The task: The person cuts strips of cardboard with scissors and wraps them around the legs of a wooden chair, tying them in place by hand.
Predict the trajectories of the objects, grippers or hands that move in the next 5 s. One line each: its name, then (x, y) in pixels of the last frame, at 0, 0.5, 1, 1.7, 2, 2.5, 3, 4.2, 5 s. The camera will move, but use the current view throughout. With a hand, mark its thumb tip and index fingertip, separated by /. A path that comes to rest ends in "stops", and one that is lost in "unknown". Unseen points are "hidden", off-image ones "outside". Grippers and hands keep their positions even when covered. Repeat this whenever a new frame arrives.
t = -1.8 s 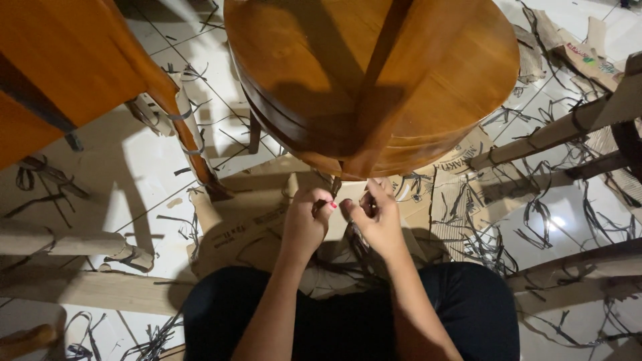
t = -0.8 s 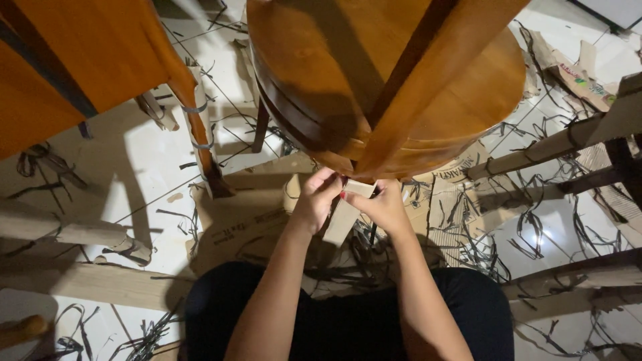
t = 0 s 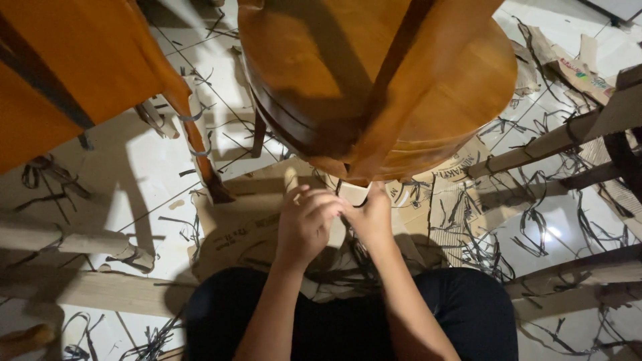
black plastic tie string: (353, 205) (361, 205) (355, 219) (340, 199) (337, 197) (341, 205) (341, 211) (347, 200) (361, 210)
left hand: (337, 206)/(342, 206) (356, 209)/(362, 205) (354, 211)/(366, 209) (354, 212)/(351, 211) (352, 201)/(341, 197) (336, 207)/(326, 196) (329, 213)/(326, 213) (312, 192)/(312, 193) (354, 204)/(358, 204)
right hand: (336, 198)/(354, 180) (347, 210)/(357, 203) (356, 232)/(353, 224) (357, 216)/(355, 214) (359, 217)/(349, 213) (355, 216)/(350, 218) (351, 220)/(350, 215) (376, 197)/(378, 201) (375, 209)/(376, 215)

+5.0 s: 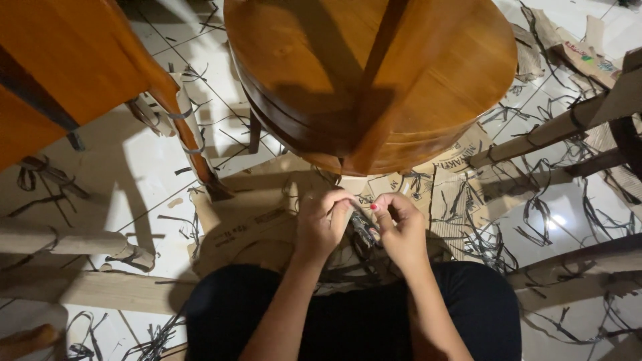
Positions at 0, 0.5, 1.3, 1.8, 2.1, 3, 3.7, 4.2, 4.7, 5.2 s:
black plastic tie string: (360, 205) (350, 209) (352, 197) (354, 208) (354, 201) (349, 199) (345, 194) stops
black plastic tie string: hidden hidden hidden hidden hidden hidden hidden (326, 262) (331, 245) (343, 237)
left hand: (352, 198)/(357, 198) (345, 204)/(358, 197) (345, 200)/(349, 187) (350, 223)/(357, 186) (345, 221)/(341, 188) (337, 204)/(333, 200) (311, 245)/(305, 234) (315, 248)/(310, 239) (313, 248)/(313, 235) (303, 242)/(312, 238)
right hand: (374, 203)/(376, 210) (351, 209)/(352, 212) (359, 200)/(364, 196) (354, 202)/(352, 200) (360, 199)/(357, 199) (360, 201)/(361, 198) (367, 258)/(366, 252) (338, 273)/(342, 271) (347, 255)/(348, 251) (359, 249)/(360, 250)

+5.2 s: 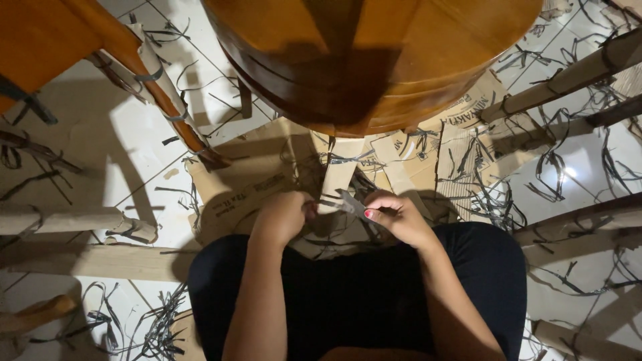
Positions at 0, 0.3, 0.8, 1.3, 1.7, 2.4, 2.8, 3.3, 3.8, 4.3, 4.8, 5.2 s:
black plastic tie string: (347, 204) (356, 198) (356, 206) (353, 192) (365, 193) (357, 159) (354, 178) (352, 194) (354, 203) (348, 194) (347, 187) (344, 188)
left hand: (304, 211)/(314, 206) (318, 222)/(325, 208) (354, 197)/(354, 192) (332, 186)/(332, 179) (322, 187)/(314, 184) (321, 172)/(323, 159) (299, 197)/(309, 194) (332, 222)/(336, 217) (344, 201)/(358, 201) (349, 196)/(348, 193) (336, 185)/(339, 179) (342, 182)/(337, 178)
right hand: (364, 214)/(365, 215) (369, 209)/(369, 208) (360, 212)/(357, 215) (375, 203)/(371, 196) (403, 197)/(397, 193) (366, 162)/(362, 158) (358, 179)/(354, 176) (354, 197)/(354, 195) (351, 211)/(351, 212) (360, 202)/(349, 196) (358, 203)/(348, 198) (356, 207)/(343, 199)

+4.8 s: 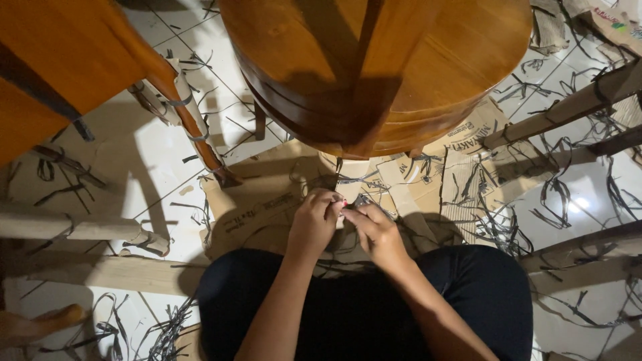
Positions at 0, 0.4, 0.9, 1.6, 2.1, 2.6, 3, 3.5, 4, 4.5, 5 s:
black plastic tie string: (346, 206) (343, 207) (335, 210) (337, 222) (337, 212) (341, 200) (339, 201) (341, 206) (348, 201) (343, 201) (341, 203)
left hand: (337, 204)/(339, 198) (341, 201)/(337, 197) (340, 215)/(340, 215) (327, 212)/(320, 207) (321, 197)/(323, 197) (299, 189)/(296, 179) (329, 200)/(330, 204) (316, 192)/(323, 198) (335, 201)/(339, 199) (336, 199)/(335, 201) (338, 210)/(342, 203)
right hand: (357, 221)/(347, 216) (355, 226)/(343, 218) (349, 221)/(344, 220) (342, 234)/(344, 233) (347, 227)/(341, 237) (365, 216)/(364, 220) (358, 211)/(357, 218) (351, 231)/(355, 235) (364, 206)/(365, 214) (338, 217)/(336, 227) (354, 211)/(338, 210)

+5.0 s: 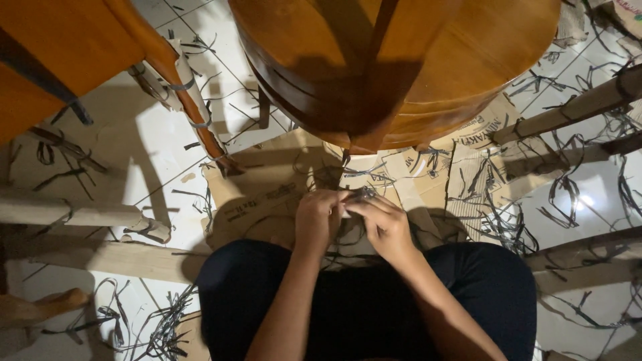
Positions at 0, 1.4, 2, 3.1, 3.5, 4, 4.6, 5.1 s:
left hand: (344, 203)/(348, 196) (343, 198)/(335, 185) (338, 205)/(320, 178) (344, 205)/(317, 189) (340, 207)/(315, 204) (315, 199)/(304, 195) (296, 206)/(297, 198) (297, 214)/(297, 208)
right hand: (362, 206)/(346, 204) (351, 199)/(351, 201) (349, 201)/(347, 202) (344, 205)/(346, 202) (345, 204)/(347, 200) (362, 211)/(366, 198) (317, 260)/(321, 251) (347, 234)/(343, 230)

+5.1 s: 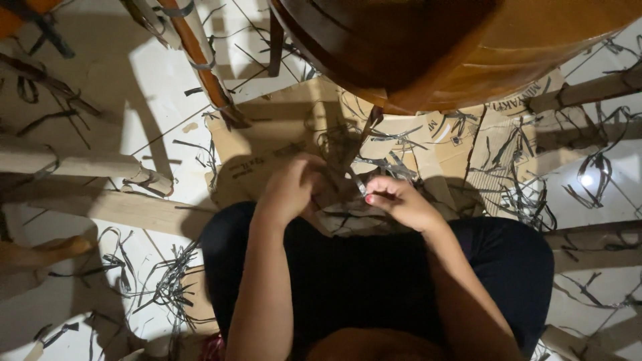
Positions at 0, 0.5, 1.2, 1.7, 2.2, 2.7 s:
black plastic tie string: (359, 185) (374, 201) (411, 177) (441, 158) (418, 156) (389, 166)
left hand: (319, 177)/(318, 170) (355, 201)/(355, 198) (333, 183)/(332, 178) (328, 175)/(329, 166) (337, 172)/(331, 148) (339, 172)/(351, 154)
right hand: (367, 200)/(363, 196) (394, 202)/(389, 203) (438, 177)/(435, 175) (459, 160)/(458, 160) (443, 158)/(443, 158) (394, 161)/(392, 159)

